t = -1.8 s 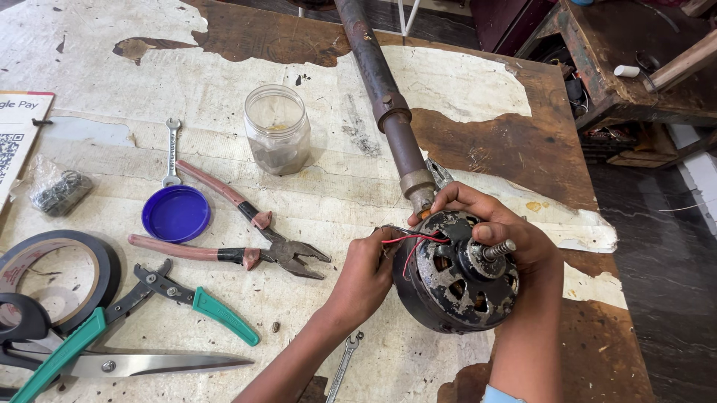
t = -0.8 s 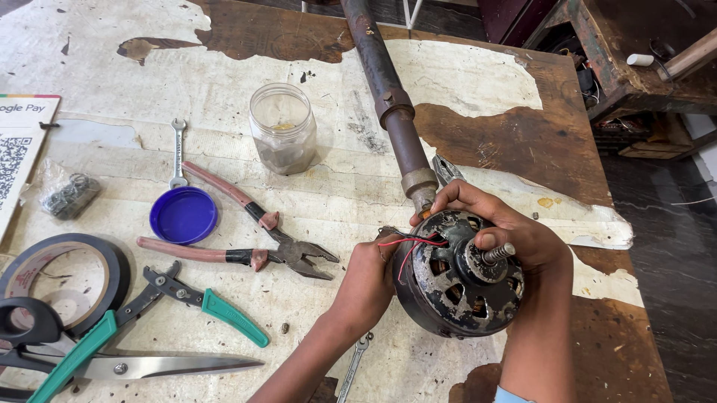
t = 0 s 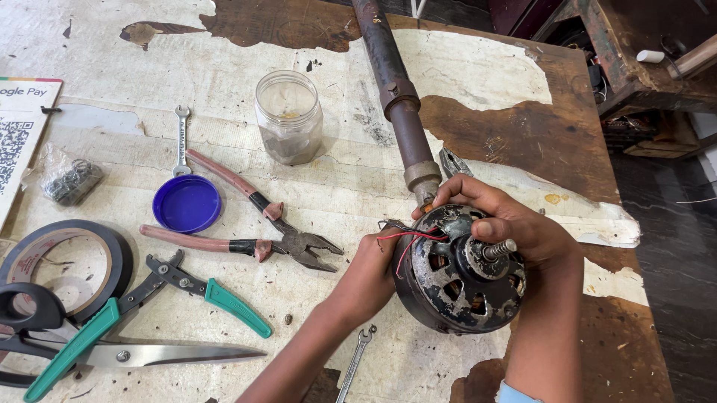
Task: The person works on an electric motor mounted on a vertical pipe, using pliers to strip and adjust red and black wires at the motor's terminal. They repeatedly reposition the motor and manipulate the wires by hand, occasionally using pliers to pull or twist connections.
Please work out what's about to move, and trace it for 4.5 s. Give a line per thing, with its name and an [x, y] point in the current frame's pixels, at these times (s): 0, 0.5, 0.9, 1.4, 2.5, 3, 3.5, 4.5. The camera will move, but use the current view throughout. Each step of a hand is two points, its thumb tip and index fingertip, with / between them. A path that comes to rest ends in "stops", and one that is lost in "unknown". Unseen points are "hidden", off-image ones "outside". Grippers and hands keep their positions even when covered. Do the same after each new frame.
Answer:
black electric motor mounted on a pipe: [459, 271] [451, 272] [461, 285] [461, 275] [452, 266] [452, 267] [454, 266] [461, 269]
right hand: [479, 231]/[439, 202] [471, 234]/[431, 205] [488, 249]/[432, 222] [483, 234]/[437, 231] [470, 233]/[434, 229] [471, 227]/[435, 231] [480, 227]/[439, 227] [478, 223]/[433, 227]

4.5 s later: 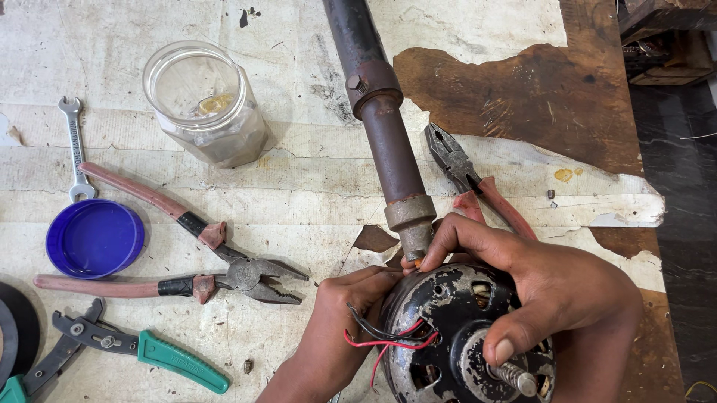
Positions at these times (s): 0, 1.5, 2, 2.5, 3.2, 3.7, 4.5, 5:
black electric motor mounted on a pipe: [465, 336] [463, 342] [468, 351] [475, 352] [475, 354] [477, 363] stops
right hand: [500, 332]/[427, 268] [491, 335]/[425, 268] [499, 352]/[429, 266] [506, 358]/[432, 263] [507, 381]/[432, 269] [531, 380]/[440, 276] [526, 371]/[434, 272] [521, 368]/[436, 270]

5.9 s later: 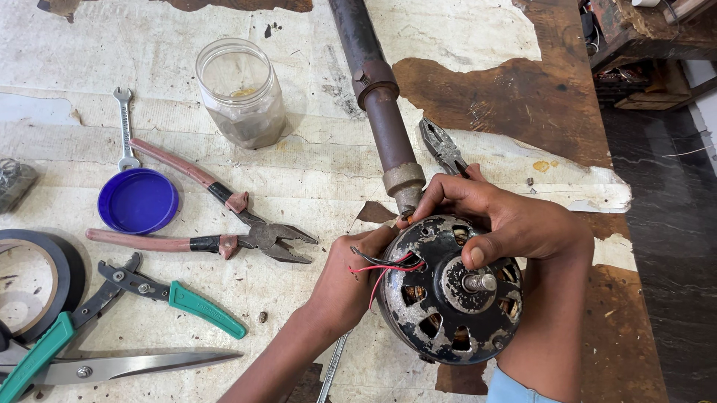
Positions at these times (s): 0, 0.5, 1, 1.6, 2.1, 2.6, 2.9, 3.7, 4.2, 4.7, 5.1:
black electric motor mounted on a pipe: [450, 289] [447, 287] [452, 288] [452, 290] [451, 285] [435, 293] [425, 293] [416, 301] [424, 302] [441, 309] [452, 308]
red-handled combination pliers: [453, 158] [453, 158] [453, 158] [453, 158] [453, 158] [453, 158] [453, 158] [453, 158] [453, 158] [458, 184] [487, 166]
left hand: [397, 256]/[407, 225] [402, 250]/[409, 225] [406, 260]/[411, 242] [402, 260]/[407, 247] [393, 254]/[401, 246] [376, 252]/[388, 248] [370, 248]/[381, 248] [361, 245]/[369, 246] [376, 241]/[375, 245] [410, 242]/[417, 232] [442, 250]/[436, 240]
right hand: [473, 259]/[419, 219] [469, 258]/[421, 217] [472, 257]/[421, 218] [475, 258]/[423, 218] [475, 254]/[426, 213] [482, 269]/[438, 217] [479, 267]/[439, 216] [455, 260]/[425, 212] [470, 219]/[494, 170] [447, 207]/[482, 213] [535, 213]/[529, 195]

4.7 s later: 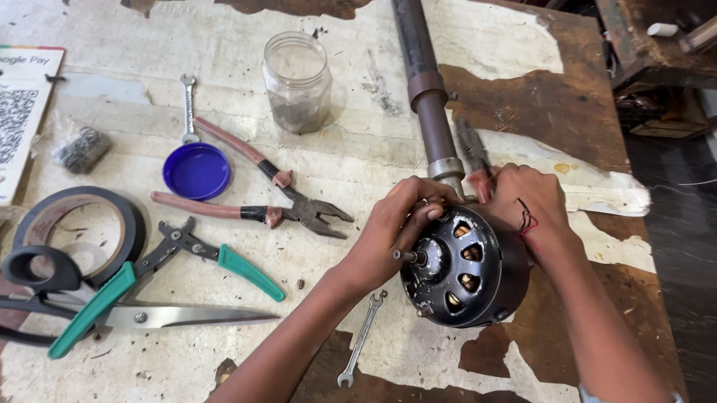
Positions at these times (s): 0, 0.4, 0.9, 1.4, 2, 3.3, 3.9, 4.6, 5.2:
red-handled combination pliers: [479, 168] [506, 150] [514, 216] [538, 229] [547, 226] [507, 224] [534, 220] [545, 218] [554, 214]
left hand: [440, 207]/[445, 200] [467, 216]/[461, 209] [468, 217]/[472, 195] [468, 217]/[472, 204] [460, 212]/[463, 208] [445, 197]/[453, 208] [441, 204]/[457, 209] [444, 203]/[457, 208] [436, 205]/[445, 202]
right hand: [466, 193]/[498, 201] [547, 197]/[542, 182] [570, 249]/[575, 206] [608, 266]/[606, 223] [600, 253]/[610, 221] [564, 253]/[574, 206] [566, 236]/[604, 205] [579, 238]/[611, 205] [575, 256]/[600, 222]

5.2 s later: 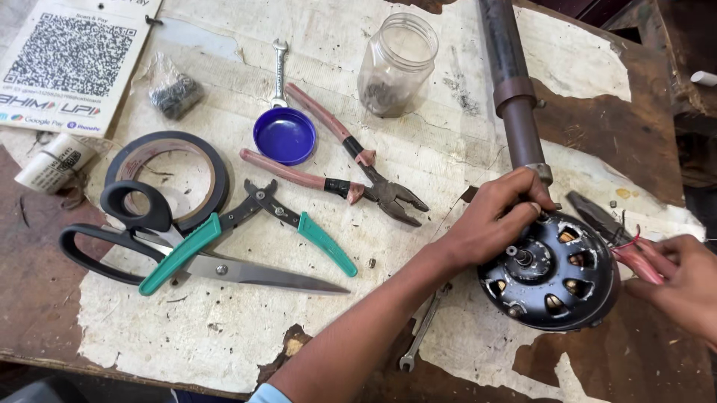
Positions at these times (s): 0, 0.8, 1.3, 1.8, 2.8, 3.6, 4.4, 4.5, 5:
black electric motor mounted on a pipe: [548, 271] [536, 275] [536, 292] [524, 277] [519, 282] [520, 278] [525, 271] stops
red-handled combination pliers: [622, 241] [662, 266] stops
small metal cap nut: [372, 263] hidden hidden hidden hidden [489, 207] [485, 210] stops
left hand: [533, 210]/[540, 208] [536, 196]/[521, 203] [523, 203]/[526, 181] [505, 154]/[510, 199] [479, 147]/[505, 200] [489, 190]/[485, 211] [481, 213]/[483, 207] [482, 212]/[483, 209] [484, 207]/[477, 209]
right hand: [630, 287]/[661, 256] [374, 258]/[369, 252] [465, 182]/[463, 168] [501, 210]/[496, 191] [491, 220]/[488, 201] [496, 217]/[497, 159] [540, 179]/[542, 127] [578, 165]/[598, 114] [680, 148]/[689, 126]

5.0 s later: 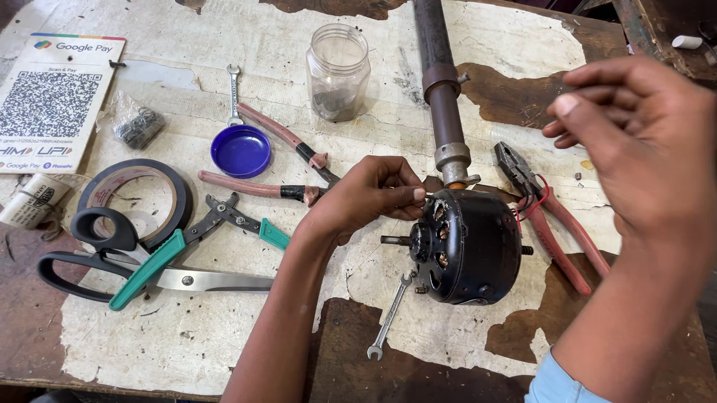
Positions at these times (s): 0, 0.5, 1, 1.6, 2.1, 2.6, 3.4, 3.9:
left hand: [422, 191]/[418, 194] [426, 206]/[421, 194] [426, 208]/[428, 192] [428, 198]/[427, 187] [429, 192]/[418, 205] [430, 204]/[426, 199] [427, 204]/[430, 187] [430, 192]/[427, 187]
right hand: [567, 106]/[571, 85] [494, 125]/[489, 120] [460, 147]/[461, 139] [446, 153]/[456, 138] [435, 163]/[457, 140] [436, 173]/[456, 139] [448, 152]/[455, 139] [434, 173]/[455, 138]

